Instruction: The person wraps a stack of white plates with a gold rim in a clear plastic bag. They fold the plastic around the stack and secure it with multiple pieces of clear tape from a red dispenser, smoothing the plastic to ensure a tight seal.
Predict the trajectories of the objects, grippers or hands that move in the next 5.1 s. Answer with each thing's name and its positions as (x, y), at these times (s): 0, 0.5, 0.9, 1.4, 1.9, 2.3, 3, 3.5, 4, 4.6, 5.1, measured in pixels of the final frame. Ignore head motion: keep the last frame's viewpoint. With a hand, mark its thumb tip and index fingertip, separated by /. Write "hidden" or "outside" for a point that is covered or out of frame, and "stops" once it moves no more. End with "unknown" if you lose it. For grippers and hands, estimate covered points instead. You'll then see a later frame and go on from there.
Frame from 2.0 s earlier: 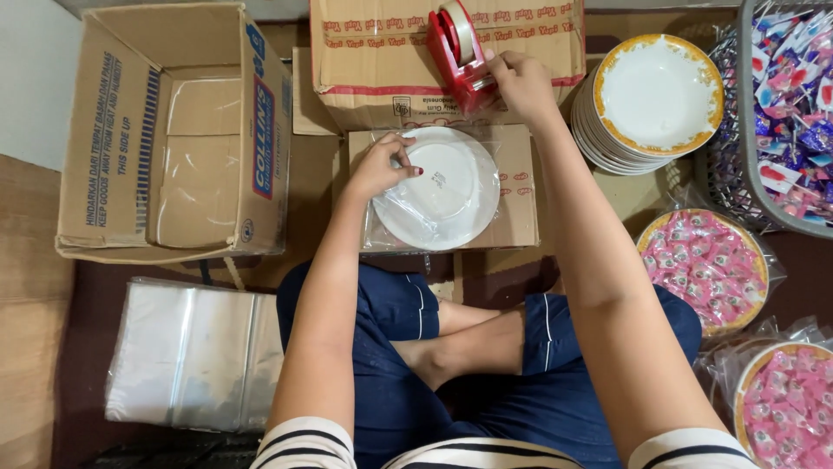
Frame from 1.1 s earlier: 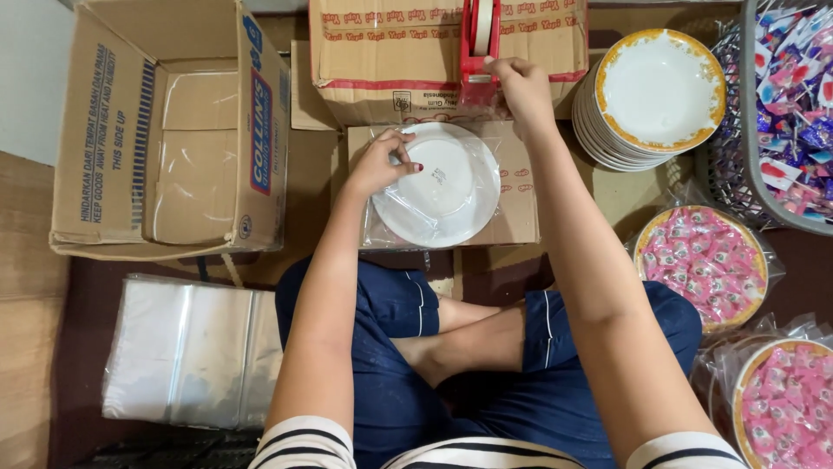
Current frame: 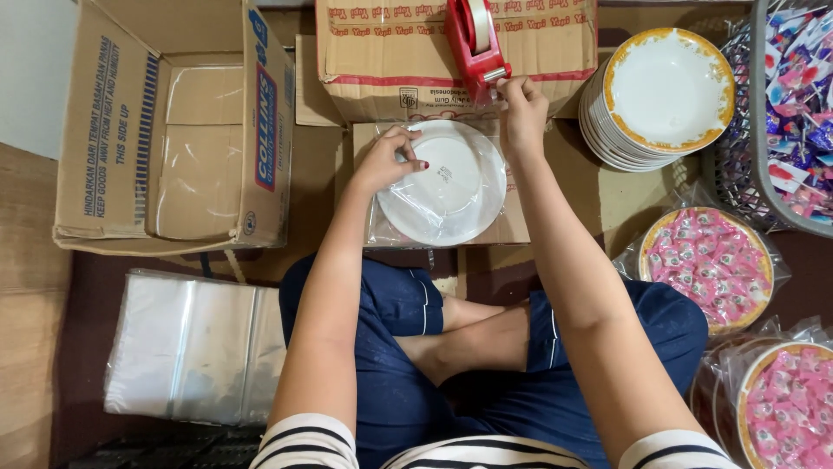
right hand: (508, 78)/(505, 88) (502, 81)/(508, 91) (516, 96)/(515, 92) (504, 195)/(499, 198) (491, 197)/(494, 196) (488, 198)/(496, 193) (494, 198)/(498, 196) (475, 205)/(491, 178) (515, 192)/(515, 173) (510, 52)/(512, 54) (503, 53)/(496, 59)

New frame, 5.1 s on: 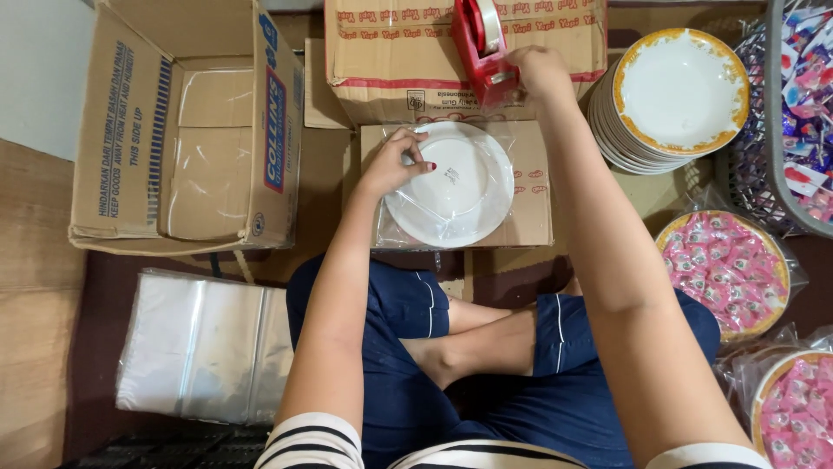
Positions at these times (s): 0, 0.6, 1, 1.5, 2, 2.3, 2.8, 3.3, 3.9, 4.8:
right hand: (510, 54)/(502, 60) (514, 67)/(511, 71) (510, 84)/(510, 68) (508, 93)/(511, 89) (505, 129)/(494, 131) (475, 169)/(476, 173) (495, 196)/(474, 186) (506, 194)/(483, 174) (503, 199)/(481, 181) (489, 210)/(465, 183)

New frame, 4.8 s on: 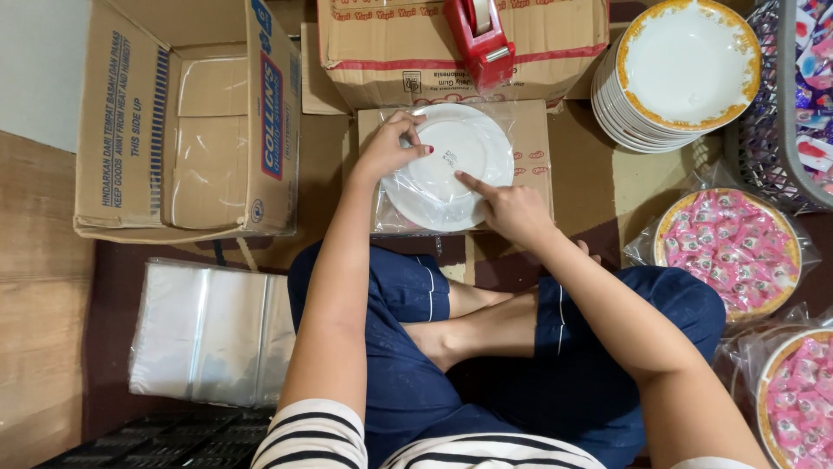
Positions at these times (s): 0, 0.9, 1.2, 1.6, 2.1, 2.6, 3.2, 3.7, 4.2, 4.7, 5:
upside-down white plate: (448, 168) (453, 171) (471, 177) (478, 178) (476, 177) (475, 178) (477, 179) (477, 180) (474, 176) (468, 169) (469, 167)
clear plastic bag: (444, 169) (450, 171) (468, 176) (477, 175) (477, 174) (478, 172) (480, 175) (482, 178) (479, 173) (474, 167) (474, 164)
left hand: (429, 156)/(414, 149) (438, 157)/(423, 150) (462, 157)/(448, 152) (432, 126)/(437, 126) (414, 187)/(409, 172) (441, 151)/(448, 145) (478, 166)/(482, 151) (429, 212)/(423, 206) (421, 212)/(425, 209) (411, 187)/(416, 196) (411, 181)/(413, 197)
right hand: (488, 198)/(463, 172) (522, 181)/(509, 166) (535, 180)/(526, 168) (534, 179)/(525, 170) (493, 196)/(483, 180) (526, 151)/(512, 135) (492, 158)/(497, 153) (508, 164)/(508, 161) (524, 162)/(515, 158) (521, 155)/(506, 165) (514, 150)/(515, 166)

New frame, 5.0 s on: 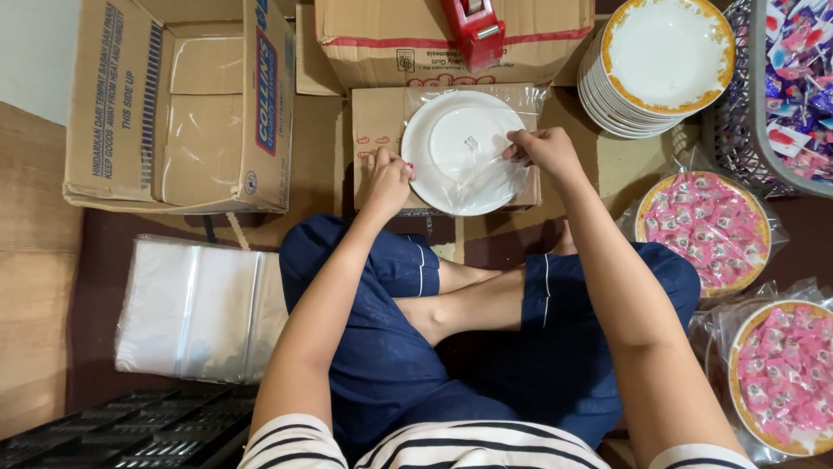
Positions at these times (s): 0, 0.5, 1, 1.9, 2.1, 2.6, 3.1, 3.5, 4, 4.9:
left hand: (408, 166)/(409, 182) (420, 183)/(421, 175) (418, 174)/(422, 177) (415, 166)/(417, 174) (413, 166)/(416, 166) (413, 167)/(414, 168) (413, 169)/(416, 170) (414, 169)/(418, 168) (418, 177)/(414, 171) (415, 175)/(397, 167)
right hand: (509, 135)/(510, 152) (493, 148)/(499, 148) (498, 96)/(479, 108) (494, 140)/(489, 146) (496, 142)/(486, 127) (481, 151)/(487, 147) (488, 149)/(486, 144) (507, 146)/(488, 149) (506, 149)/(490, 149) (500, 154)/(509, 153)

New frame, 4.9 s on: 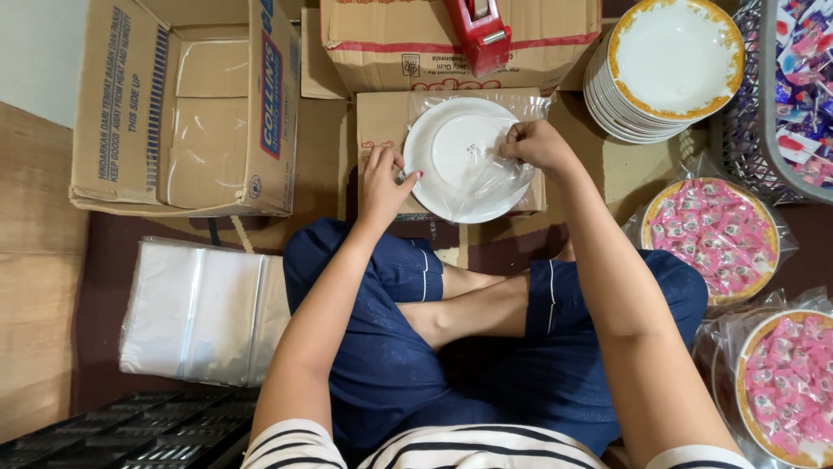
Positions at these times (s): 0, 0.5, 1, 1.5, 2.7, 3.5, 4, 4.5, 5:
left hand: (416, 175)/(398, 166) (410, 177)/(403, 178) (415, 171)/(407, 178) (407, 182)/(405, 176) (415, 185)/(422, 188) (409, 187)/(408, 187) (408, 175)/(405, 178) (411, 168)/(396, 157) (418, 158)/(399, 145)
right hand: (502, 153)/(511, 152) (502, 150)/(518, 144) (501, 150)/(517, 144) (503, 149)/(521, 142) (479, 147)/(481, 133) (497, 147)/(499, 138) (496, 146)/(507, 134) (503, 147)/(508, 139) (507, 148)/(508, 138)

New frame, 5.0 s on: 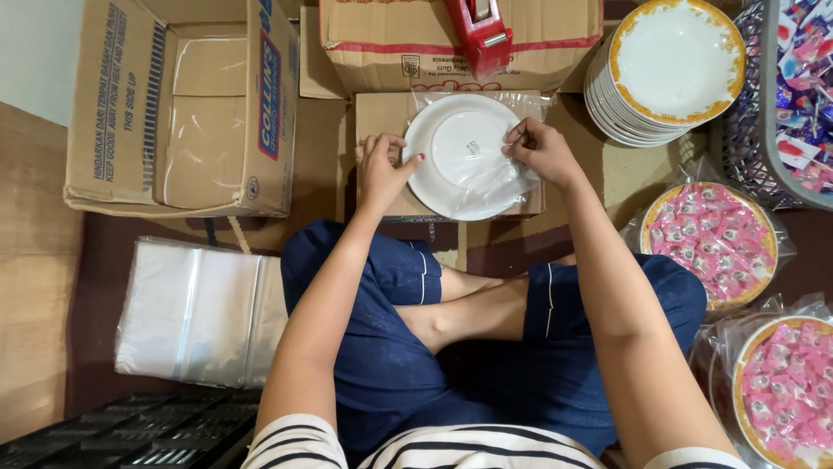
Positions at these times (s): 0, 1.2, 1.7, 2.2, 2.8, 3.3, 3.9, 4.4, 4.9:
left hand: (419, 160)/(400, 147) (436, 170)/(438, 132) (441, 168)/(430, 135) (441, 171)/(425, 132) (440, 173)/(429, 139) stops
right hand: (508, 151)/(509, 141) (503, 153)/(517, 140) (505, 149)/(517, 136) (514, 92)/(515, 90) (505, 18)/(501, 38) (497, 61)/(498, 34) (507, 30)/(507, 44) (514, 19)/(506, 25) (521, 37)/(516, 39)

